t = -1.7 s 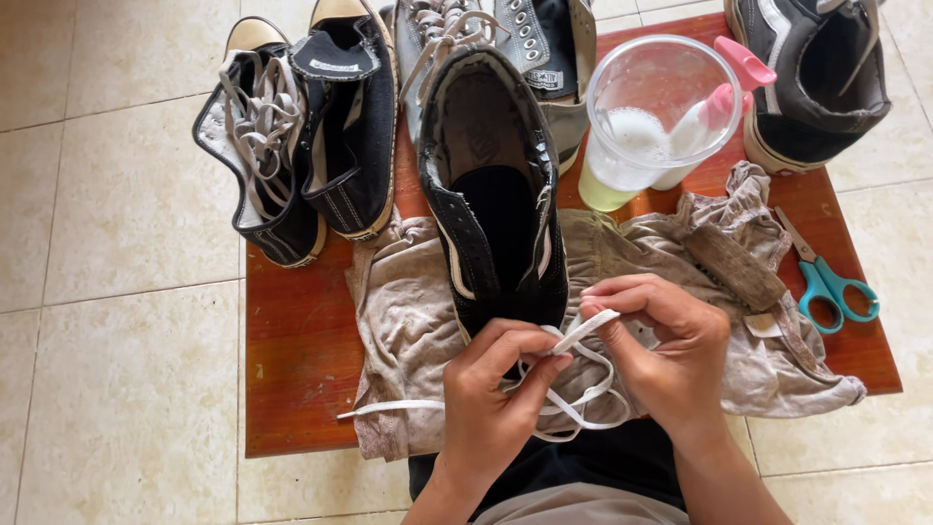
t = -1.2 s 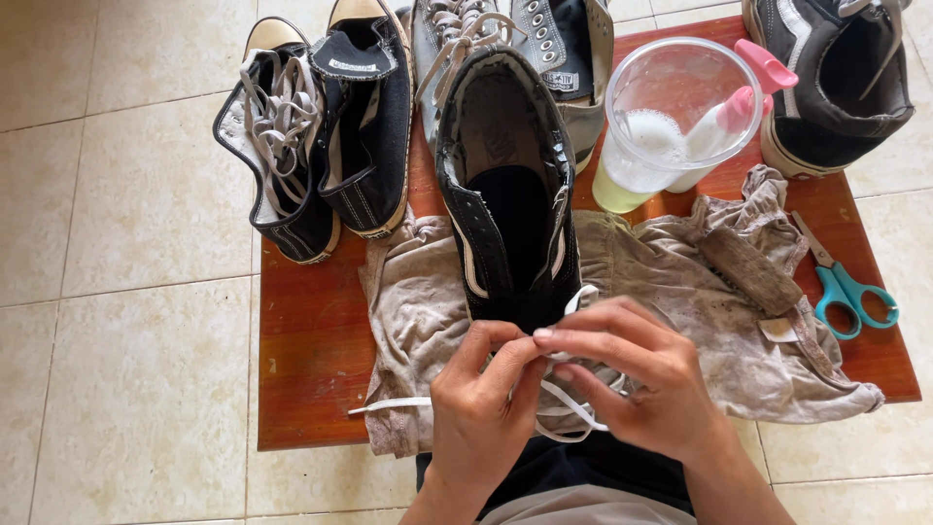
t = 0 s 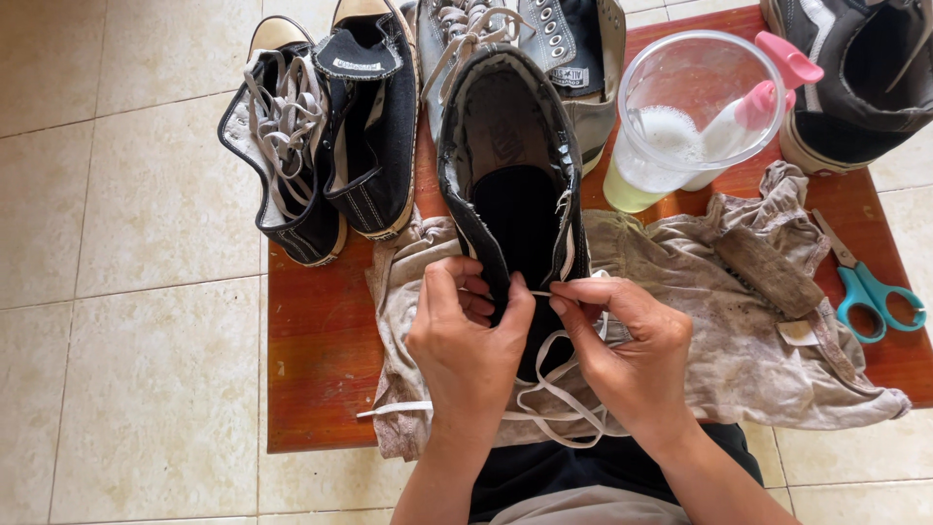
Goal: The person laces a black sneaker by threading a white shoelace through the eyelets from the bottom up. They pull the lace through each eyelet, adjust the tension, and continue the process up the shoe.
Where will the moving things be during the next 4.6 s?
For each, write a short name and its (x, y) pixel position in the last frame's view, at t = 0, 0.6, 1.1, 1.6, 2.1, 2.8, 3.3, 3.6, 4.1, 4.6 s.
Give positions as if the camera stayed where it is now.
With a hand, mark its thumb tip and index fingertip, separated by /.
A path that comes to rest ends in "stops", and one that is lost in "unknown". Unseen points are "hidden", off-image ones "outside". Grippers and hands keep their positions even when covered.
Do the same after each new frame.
black sneaker with white side stripe: (515, 216) (515, 211) (513, 209) (514, 208) (517, 216) (514, 209) (511, 205) (513, 207) (515, 203) (524, 196)
left hand: (516, 276)/(477, 273) (496, 290)/(476, 277) (495, 287)/(475, 274) (499, 291)/(475, 273) (498, 302)/(484, 290) (488, 299)/(482, 296) (492, 299)/(483, 293) (494, 301)/(482, 295) (519, 292)/(490, 302) (493, 297)/(489, 306)
right hand: (560, 297)/(559, 289) (538, 283)/(530, 275) (533, 284)/(515, 277) (524, 283)/(510, 283) (532, 285)/(518, 278) (530, 286)/(521, 286) (534, 276)/(527, 274) (535, 282)/(528, 283) (539, 281)/(533, 283) (541, 293)/(526, 288)

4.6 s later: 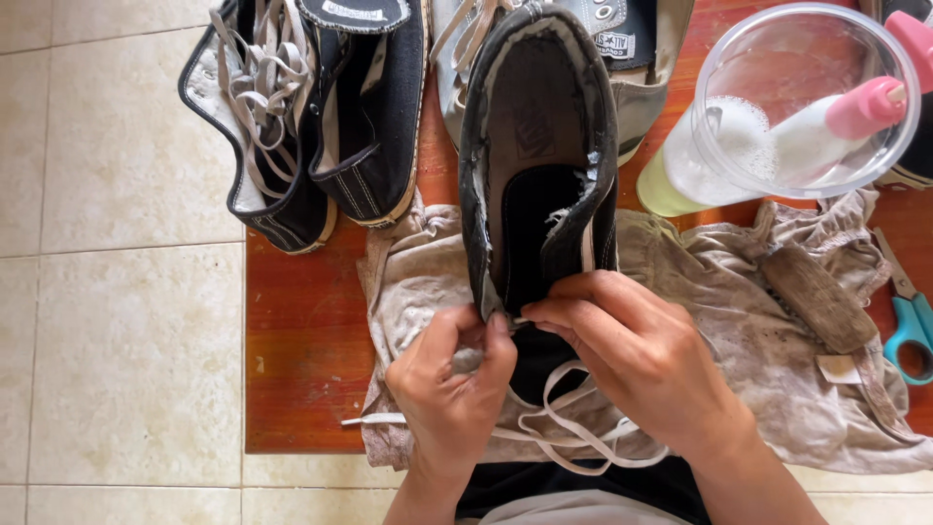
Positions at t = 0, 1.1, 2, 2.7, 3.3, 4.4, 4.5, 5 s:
white shoelace: (566, 420) (572, 414) (555, 439) (566, 440) (496, 379) (490, 359) (556, 391) (502, 352)
left hand: (496, 318)/(490, 326) (498, 319)/(489, 328) (494, 355)/(488, 377) (502, 345)/(505, 346) outside (431, 374)/(372, 346) (512, 375)/(471, 337) (482, 368)/(469, 369)
right hand: (553, 322)/(536, 314) (543, 297)/(516, 308) (536, 342)/(530, 314) (541, 333)/(536, 307) (535, 331)/(537, 312) (551, 325)/(551, 319) (556, 323)/(554, 322) (533, 329)/(547, 296)

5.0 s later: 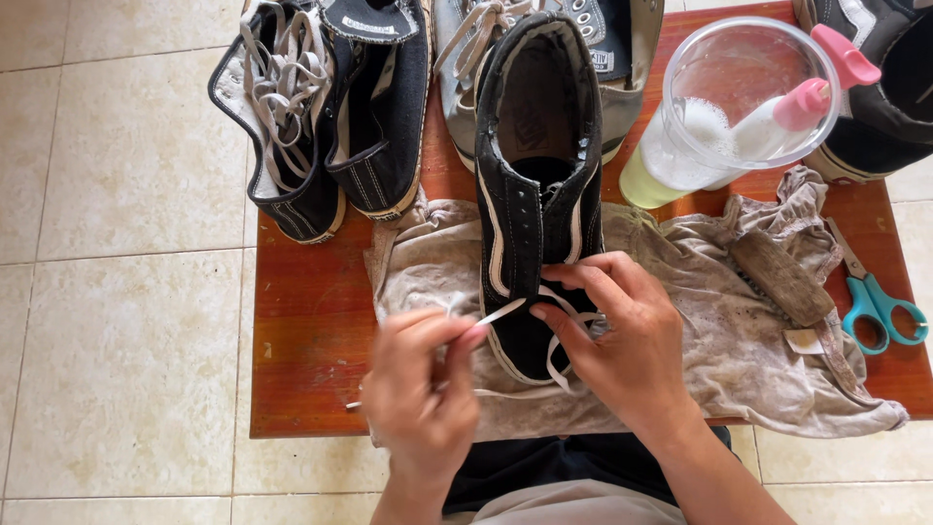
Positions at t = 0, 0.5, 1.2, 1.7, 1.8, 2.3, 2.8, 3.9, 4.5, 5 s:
white shoelace: (510, 314) (567, 315) (605, 330) (578, 327) (572, 338) (535, 354) (595, 333) (581, 324) (553, 331) (532, 358)
left hand: (492, 329)/(481, 329) (528, 338)/(480, 295) (576, 378)/(572, 312) (414, 315)/(422, 326) (456, 318)/(454, 347) (458, 362)/(485, 353) (578, 375)/(577, 318) (572, 298)/(588, 278) (513, 289)/(548, 264) (513, 281)/(536, 255)
right hand: (535, 302)/(548, 271) (590, 322)/(588, 297) (668, 417)/(650, 366) (898, 429)/(881, 408) (878, 400)/(862, 396) (640, 366)/(634, 328) (605, 334)/(589, 328) (583, 316)/(598, 304) (556, 285)/(560, 253) (550, 275)/(567, 244)

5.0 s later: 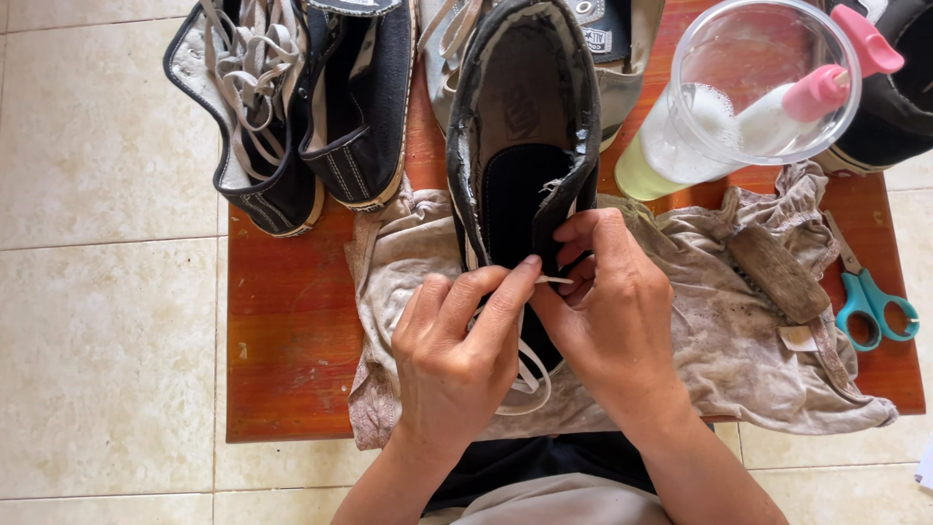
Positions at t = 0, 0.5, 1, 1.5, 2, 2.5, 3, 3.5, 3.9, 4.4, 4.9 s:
white shoelace: (528, 365) (531, 377) (533, 384) (528, 378) (529, 371) (523, 360) (528, 358) (525, 359) (541, 376) (588, 308) (575, 304)
left hand: (507, 281)/(532, 254) (502, 284)/(539, 254) (524, 280)/(540, 262) (529, 273)/(525, 279) (518, 268)/(523, 267) (503, 276)/(532, 266) (515, 269)/(538, 268) (537, 274)/(541, 280) (549, 295)/(557, 265) (557, 268)/(556, 256) (541, 291)/(549, 264)
right hand: (545, 272)/(564, 239) (559, 274)/(602, 259) (575, 273)/(624, 262) (586, 275)/(635, 267) (564, 283)/(617, 257) (571, 282)/(574, 263) (572, 279)/(571, 263) (570, 284)/(577, 267) (563, 287)/(569, 278) (620, 322)/(623, 335) unknown

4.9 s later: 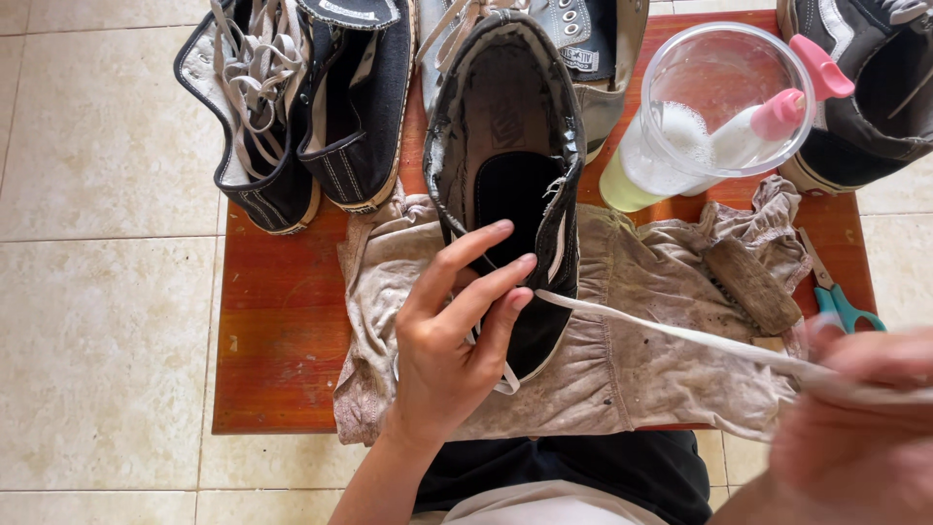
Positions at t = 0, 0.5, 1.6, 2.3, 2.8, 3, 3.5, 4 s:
black sneaker with white side stripe: (510, 197) (511, 198) (523, 221) stops
white shoelace: (557, 304) (546, 300) (578, 326) (578, 311) (610, 312) (596, 304) (541, 301) (544, 303)
left hand: (522, 287)/(530, 263) (456, 297)/(512, 245) (543, 362)/(485, 348) (457, 340)/(460, 353) (444, 335)/(447, 351) (478, 359)/(463, 370) (532, 349)/(496, 323) (452, 335)/(481, 348)

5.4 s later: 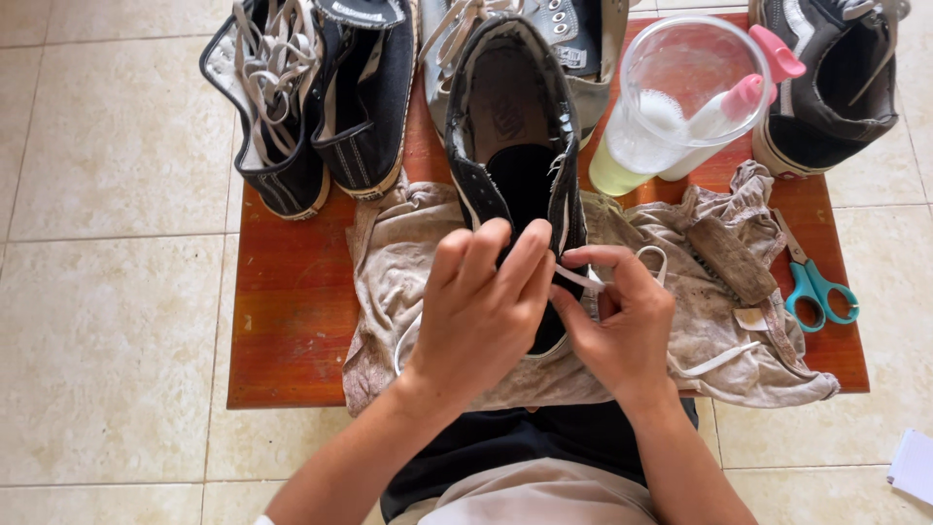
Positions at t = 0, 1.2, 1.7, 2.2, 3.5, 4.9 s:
black sneaker with white side stripe: (518, 190) (522, 175) stops
left hand: (528, 268)/(542, 264) (519, 235)/(520, 242) (514, 264)/(517, 264) (524, 257)/(521, 263) (533, 242)/(526, 255) (540, 261)/(523, 268)
right hand: (554, 280)/(575, 259) (553, 268)/(566, 265) (569, 265)/(575, 268) stops

